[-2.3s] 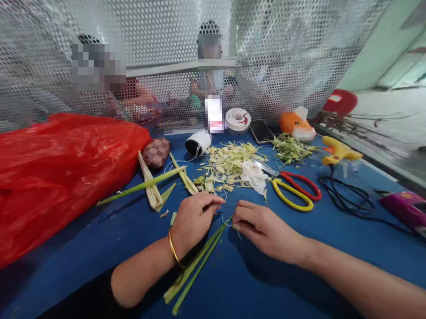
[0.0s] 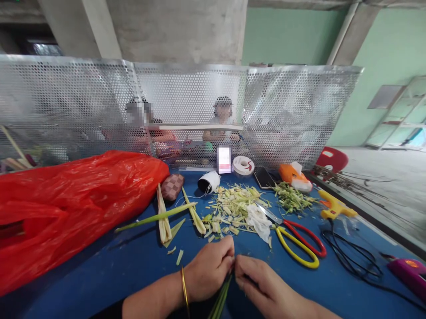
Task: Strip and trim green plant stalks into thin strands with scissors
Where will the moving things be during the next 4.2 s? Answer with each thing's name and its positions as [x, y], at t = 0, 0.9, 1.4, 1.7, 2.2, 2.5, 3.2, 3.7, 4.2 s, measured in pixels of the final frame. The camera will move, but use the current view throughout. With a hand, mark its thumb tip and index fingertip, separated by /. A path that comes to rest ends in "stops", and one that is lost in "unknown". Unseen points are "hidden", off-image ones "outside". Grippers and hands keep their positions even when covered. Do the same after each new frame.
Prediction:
bundle of green leaf strips: [222, 297] [233, 299] [199, 283] [197, 262] [194, 255] [196, 254] [203, 256] [200, 247] [200, 248]
red and yellow handled scissors: [292, 236] [292, 236] [292, 236] [291, 232] [289, 225] [276, 246] [273, 272] [276, 265] [276, 271]
thin white thread: hidden [240, 248] [235, 237] [231, 238] [228, 240] [228, 239] hidden hidden hidden
left hand: [231, 259]/[232, 263] [245, 248]/[244, 264] [227, 235]/[228, 232] [220, 224]/[218, 216] [215, 217]/[213, 206] [215, 217]/[214, 207] [219, 222]/[220, 213] [212, 217]/[212, 206] [211, 215]/[211, 206]
right hand: [236, 278]/[249, 290] [244, 245]/[244, 255] [249, 241]/[251, 248] [302, 237]/[293, 229] [292, 230]/[283, 211] [274, 234]/[264, 242] [263, 236]/[247, 263] [270, 232]/[255, 256] [270, 232]/[247, 257]

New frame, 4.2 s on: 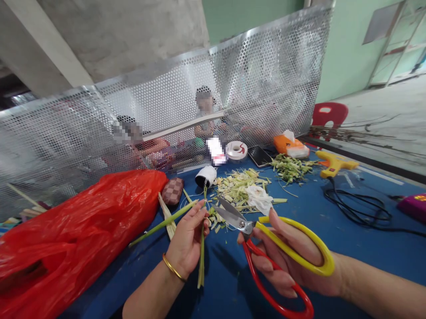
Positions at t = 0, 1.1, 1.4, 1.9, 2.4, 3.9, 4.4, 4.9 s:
bundle of green leaf strips: [202, 243] [213, 254] [213, 254] [212, 251] [211, 248] [212, 249] [233, 260] [252, 269]
red and yellow handled scissors: [269, 246] [271, 246] [271, 246] [270, 242] [268, 252] [279, 206] [299, 217] [299, 217]
left hand: [206, 210]/[205, 201] [222, 220]/[218, 212] [221, 220]/[218, 212] [217, 219]/[217, 211] [216, 218]/[215, 209] [212, 213]/[212, 211] [223, 213]/[222, 210] [227, 215]/[230, 216]
right hand: [262, 210]/[242, 240] [256, 216]/[240, 240] [253, 221]/[243, 243] [256, 216]/[246, 238] [257, 219]/[241, 249] [281, 206]/[278, 199] [253, 215]/[253, 217] [236, 252]/[249, 266]

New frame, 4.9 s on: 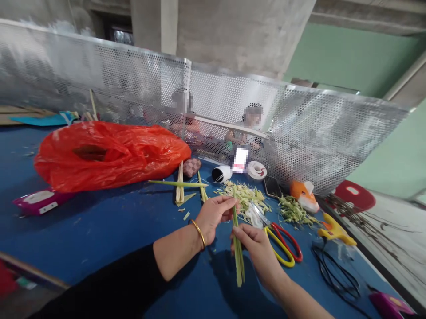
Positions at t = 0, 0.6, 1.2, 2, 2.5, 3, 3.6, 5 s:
bundle of green leaf strips: [237, 243] [232, 245] [234, 244] [231, 236] [239, 253] [269, 222] [257, 224] [236, 225]
left hand: [239, 200]/[239, 203] [234, 202]/[233, 205] [236, 207]/[233, 207] [229, 200]/[227, 201] [243, 215]/[236, 216] [246, 207]/[246, 215] [252, 231]/[252, 234] [238, 211]/[242, 215]
right hand: [233, 225]/[233, 242] [229, 227]/[232, 241] [239, 226]/[238, 217] [237, 226]/[236, 228] [242, 229]/[231, 221] [253, 217]/[248, 220] [247, 220]/[245, 231] [238, 240]/[231, 239]

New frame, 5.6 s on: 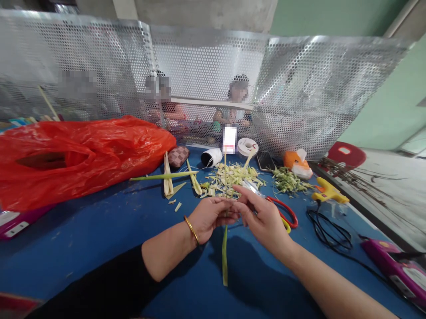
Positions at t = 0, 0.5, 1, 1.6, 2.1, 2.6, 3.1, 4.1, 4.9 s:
bundle of green leaf strips: [228, 211] [225, 218] [221, 212] [220, 210] [220, 211] [221, 209] [220, 206] stops
left hand: [237, 201]/[238, 205] [235, 202]/[237, 204] [227, 195]/[231, 196] [225, 193]/[229, 194] [224, 192]/[229, 193] [224, 190]/[228, 192] [223, 188]/[226, 191] [221, 188]/[225, 190] [224, 193]/[229, 194]
right hand: [237, 203]/[231, 188] [228, 228]/[220, 225] [222, 230]/[217, 230] [222, 232]/[212, 225] [223, 229]/[214, 226] [224, 229]/[217, 228] [226, 224]/[222, 228] [229, 218]/[222, 218] [226, 224]/[220, 224]

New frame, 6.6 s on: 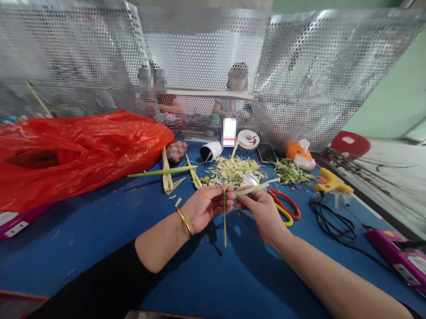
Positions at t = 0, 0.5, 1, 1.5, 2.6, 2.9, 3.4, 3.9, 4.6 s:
bundle of green leaf strips: [228, 193] [228, 193] [231, 199] [232, 197] [230, 207] [223, 210] [223, 214] [232, 199] [238, 196]
left hand: [226, 189]/[232, 190] [224, 188]/[230, 190] [228, 189]/[233, 195] [230, 188]/[234, 194] [233, 196]/[229, 201] [231, 199]/[229, 202] [230, 206]/[231, 208] [235, 195]/[235, 203] [236, 201]/[241, 212]
right hand: [235, 192]/[235, 194] [246, 192]/[244, 195] [234, 189]/[239, 200] [233, 193]/[244, 211] [234, 210]/[226, 201] [229, 219]/[222, 213] [224, 231]/[219, 223] [237, 196]/[235, 201] [236, 192]/[242, 200]

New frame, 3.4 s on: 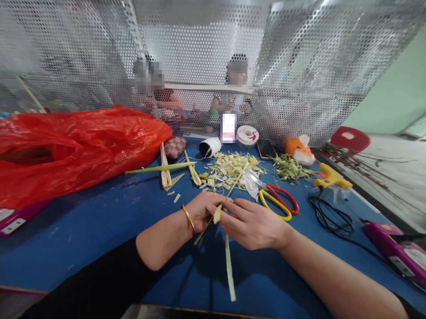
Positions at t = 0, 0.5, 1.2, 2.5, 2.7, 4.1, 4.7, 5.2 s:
bundle of green leaf strips: [222, 209] [231, 194] [236, 192] [238, 193] [239, 193] [228, 190] stops
left hand: [229, 201]/[230, 203] [234, 191]/[233, 198] [235, 196]/[240, 207] [236, 194]/[239, 192] [241, 198]/[241, 191] [229, 187]/[230, 183] [230, 191]/[231, 187] [230, 189]/[232, 183]
right hand: [223, 226]/[217, 219] [236, 192]/[233, 197] [235, 187]/[240, 196] [236, 187]/[241, 197] [235, 187]/[241, 197] [243, 180]/[241, 191] [260, 176]/[256, 172] [240, 191]/[242, 199]

